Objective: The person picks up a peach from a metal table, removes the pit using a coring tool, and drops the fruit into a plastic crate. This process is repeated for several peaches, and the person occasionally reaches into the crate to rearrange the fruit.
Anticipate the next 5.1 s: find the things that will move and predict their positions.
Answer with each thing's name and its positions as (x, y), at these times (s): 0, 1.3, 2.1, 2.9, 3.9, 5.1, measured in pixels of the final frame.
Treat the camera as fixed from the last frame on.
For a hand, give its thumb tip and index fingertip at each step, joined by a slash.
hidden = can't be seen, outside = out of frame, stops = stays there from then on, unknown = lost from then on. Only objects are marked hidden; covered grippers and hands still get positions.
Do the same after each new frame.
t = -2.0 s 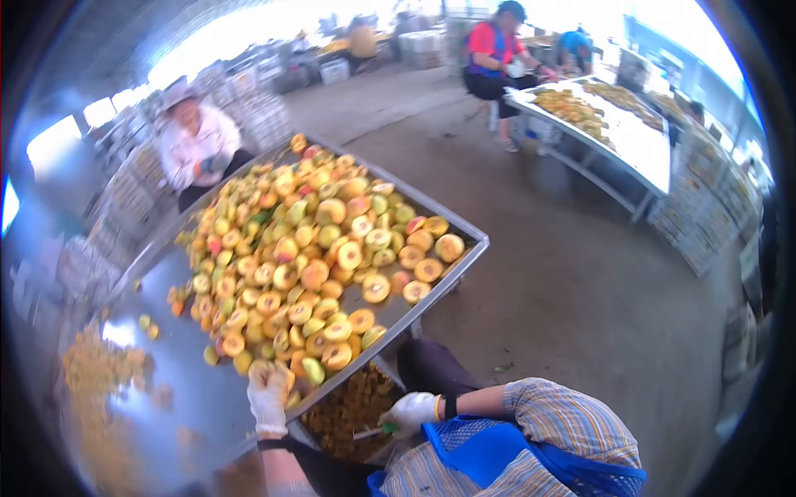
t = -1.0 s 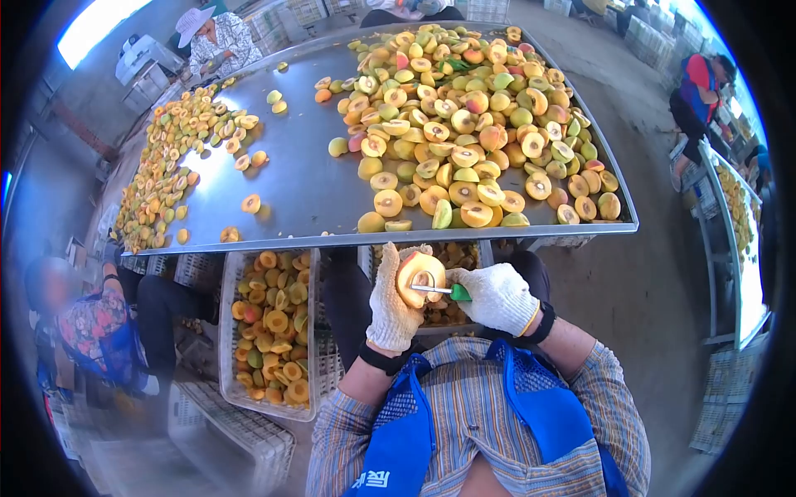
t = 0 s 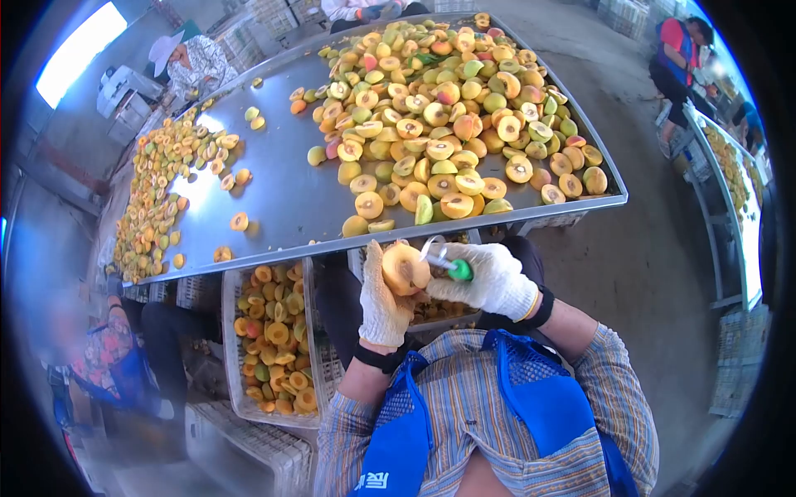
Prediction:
green-handled coring tool: (451, 266) (680, 100) (593, 163) (435, 270) (432, 288) (427, 302)
large red-blushed peach half: (405, 270) (344, 273) (372, 256) (407, 260) (410, 270) (387, 255)
left hand: (371, 247)/(403, 243) (344, 286)/(352, 255) (333, 248)/(360, 231) (376, 249)/(396, 231) (396, 252)/(410, 249) (349, 239)/(376, 236)
right hand: (434, 291)/(434, 261) (683, 70)/(678, 74) (575, 163)/(569, 164) (444, 281)/(437, 267) (436, 302)/(442, 298) (434, 319)/(436, 317)

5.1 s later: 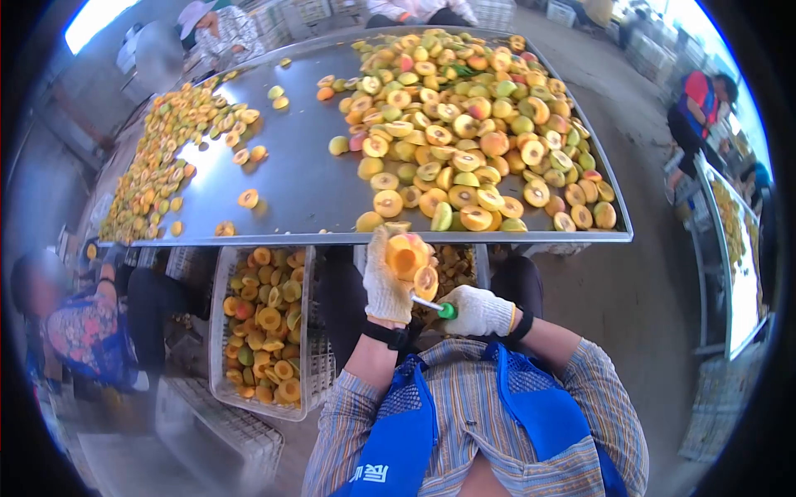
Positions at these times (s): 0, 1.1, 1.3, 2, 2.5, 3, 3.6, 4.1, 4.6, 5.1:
green-handled coring tool: (438, 308) (431, 304) (435, 312) (461, 292) (439, 289) (438, 296) (436, 303) (428, 323) (456, 298) (453, 308)
yellow peach half: (368, 222) (368, 222) (370, 221) (369, 213) (406, 273) (416, 285) (419, 285) (417, 300) hidden hidden
left hand: (372, 234)/(399, 235) (268, 248)/(262, 239) (369, 217)/(354, 206) (347, 205)/(364, 188) (371, 250)/(407, 246) (386, 253)/(422, 259) (397, 243)/(428, 266) (395, 254)/(421, 285) (243, 253)/(251, 249) (397, 216)/(393, 195)
right hand: (443, 325)/(443, 324) (436, 313)/(443, 307) (438, 320)/(442, 314) (465, 307)/(464, 296) (439, 303)/(434, 274) (444, 305)/(447, 300) (435, 320)/(447, 319) (425, 348)/(419, 344) (448, 324)/(446, 320) (455, 329)/(454, 323)

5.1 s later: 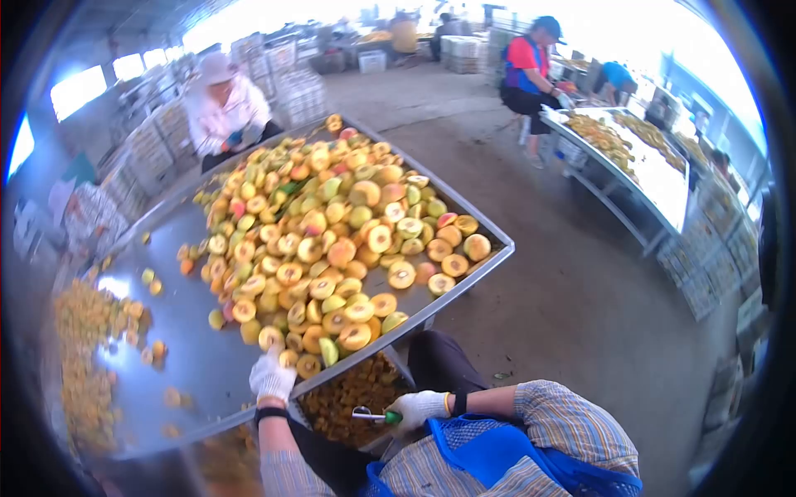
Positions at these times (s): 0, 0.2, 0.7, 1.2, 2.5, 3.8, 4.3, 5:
green-handled coring tool: (383, 417) (383, 416) (368, 401) (361, 407) (364, 420) (365, 428) (370, 438) (371, 400)
yellow peach half: (271, 339) (275, 368) (305, 407) (329, 411) (337, 419) (338, 425) (342, 433) (220, 455)
left hand: (292, 366)/(279, 349) (281, 364)/(272, 357) (272, 396)/(298, 393) (299, 410)/(313, 391) (299, 403)/(331, 408) (290, 411)/(328, 414) (298, 407)/(338, 434) (197, 454)/(196, 446)
right hand: (395, 434)/(393, 427) (397, 430)/(395, 426) (371, 420)/(365, 402) (366, 423)/(356, 400) (371, 430)/(376, 423) (363, 443)/(363, 433) (376, 458)/(366, 458) (380, 408)/(373, 393)

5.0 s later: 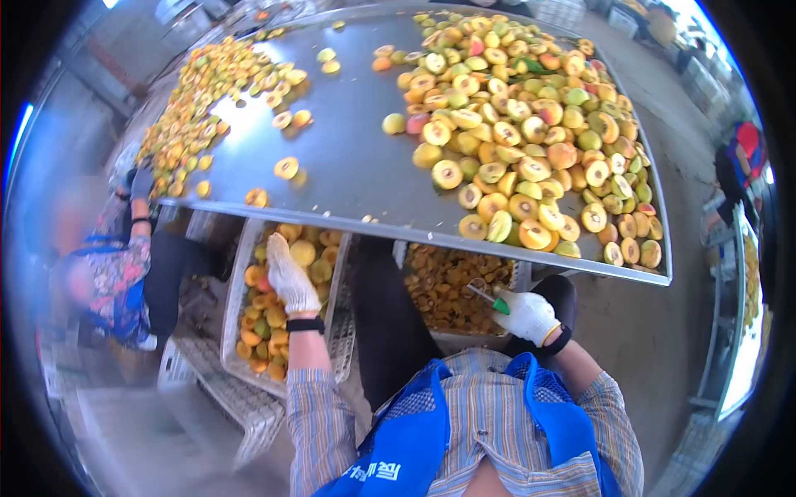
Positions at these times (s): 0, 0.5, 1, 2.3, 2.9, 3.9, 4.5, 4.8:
green-handled coring tool: (493, 301) (485, 320) (505, 303) (483, 327) (463, 332) (482, 324) (507, 313) (505, 311)
yellow peach half: (473, 227) (476, 223) (484, 268) (489, 324) (447, 286) hidden hidden hidden
yellow-orange peach half: (493, 207) (493, 207) (493, 207) (493, 207) (493, 207) (488, 195) (462, 253) (479, 281)
left hand: (279, 239)/(281, 229) (479, 230)/(466, 213) (458, 241)/(484, 242) (468, 255)/(501, 305) (392, 251)/(441, 263) (482, 223)/(484, 204) (441, 229)/(462, 222) (447, 253)/(479, 250)
right hand: (496, 314)/(498, 296) (492, 333)/(492, 311) (497, 321)/(503, 289) (477, 342)/(485, 338) (459, 357)/(457, 350) (490, 340)/(488, 329) (505, 331)/(506, 299) (501, 329)/(502, 292)

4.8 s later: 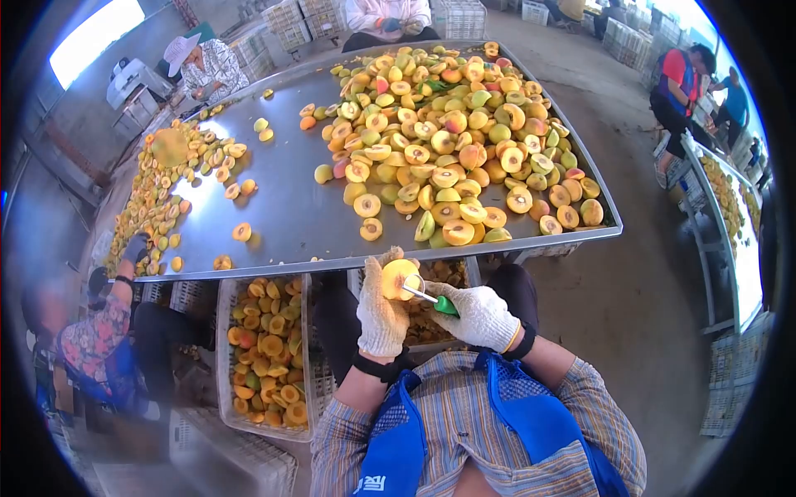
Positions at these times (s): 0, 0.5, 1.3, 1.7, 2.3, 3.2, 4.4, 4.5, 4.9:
green-handled coring tool: (435, 301) (440, 312) (442, 308) (449, 321) (463, 303) (450, 301) (445, 302) (447, 301) (446, 313)
yellow-orange peach half: (399, 280) (420, 292) (302, 304) hidden hidden hidden hidden hidden hidden
yellow-orange peach half: (458, 232) (458, 232) (458, 232) (459, 229) (395, 235) (422, 284) (422, 291) (423, 290) (427, 299)
left hand: (364, 263)/(395, 254) (384, 264)/(421, 266) (282, 285)/(292, 282) (462, 229)/(439, 227) (379, 226)/(397, 218) (392, 268)/(418, 257) (388, 265)/(420, 266) (390, 266)/(420, 267) (392, 271)/(425, 275)
right hand: (436, 317)/(428, 285) (440, 322)/(439, 311) (440, 339)/(432, 330) (450, 341)/(453, 332) (459, 322)/(462, 308) (454, 314)/(450, 289) (453, 308)/(450, 299) (453, 310)/(451, 299) (449, 323)/(450, 319)

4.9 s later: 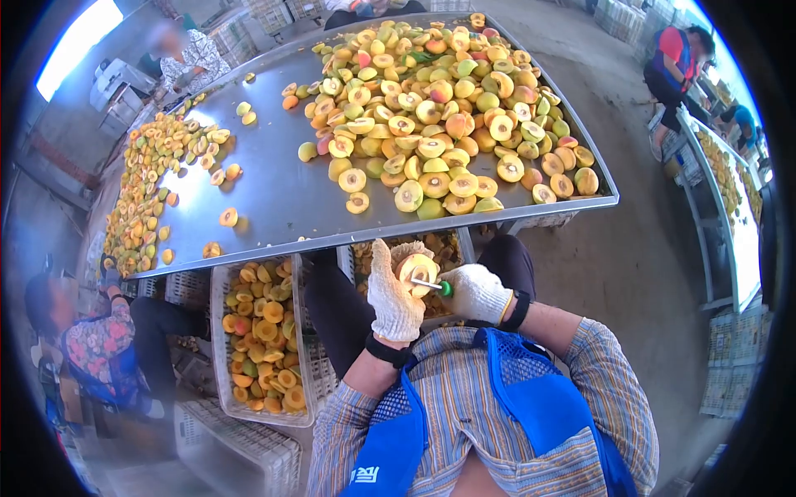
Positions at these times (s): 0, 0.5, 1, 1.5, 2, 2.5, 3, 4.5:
green-handled coring tool: (438, 287) (432, 298) (427, 306) (380, 280) (388, 270) (384, 283) (394, 283) (414, 291)
yellow-orange peach half: (417, 273) (413, 274) (407, 281) (293, 282) (311, 258) (337, 261) (360, 267) hidden
left hand: (377, 245)/(413, 248) (377, 232)/(416, 249) (382, 239)/(415, 261) (261, 267)/(287, 262) (283, 260)/(319, 246) (313, 261)/(323, 245) (328, 261)/(353, 242) (237, 290)/(236, 290)
right hand: (441, 298)/(442, 293) (423, 330)/(418, 330) (424, 348)/(410, 345) (380, 299)/(385, 289) (381, 289)/(389, 274) (381, 300)/(381, 280) (391, 299)/(389, 283) (416, 300)/(426, 295)

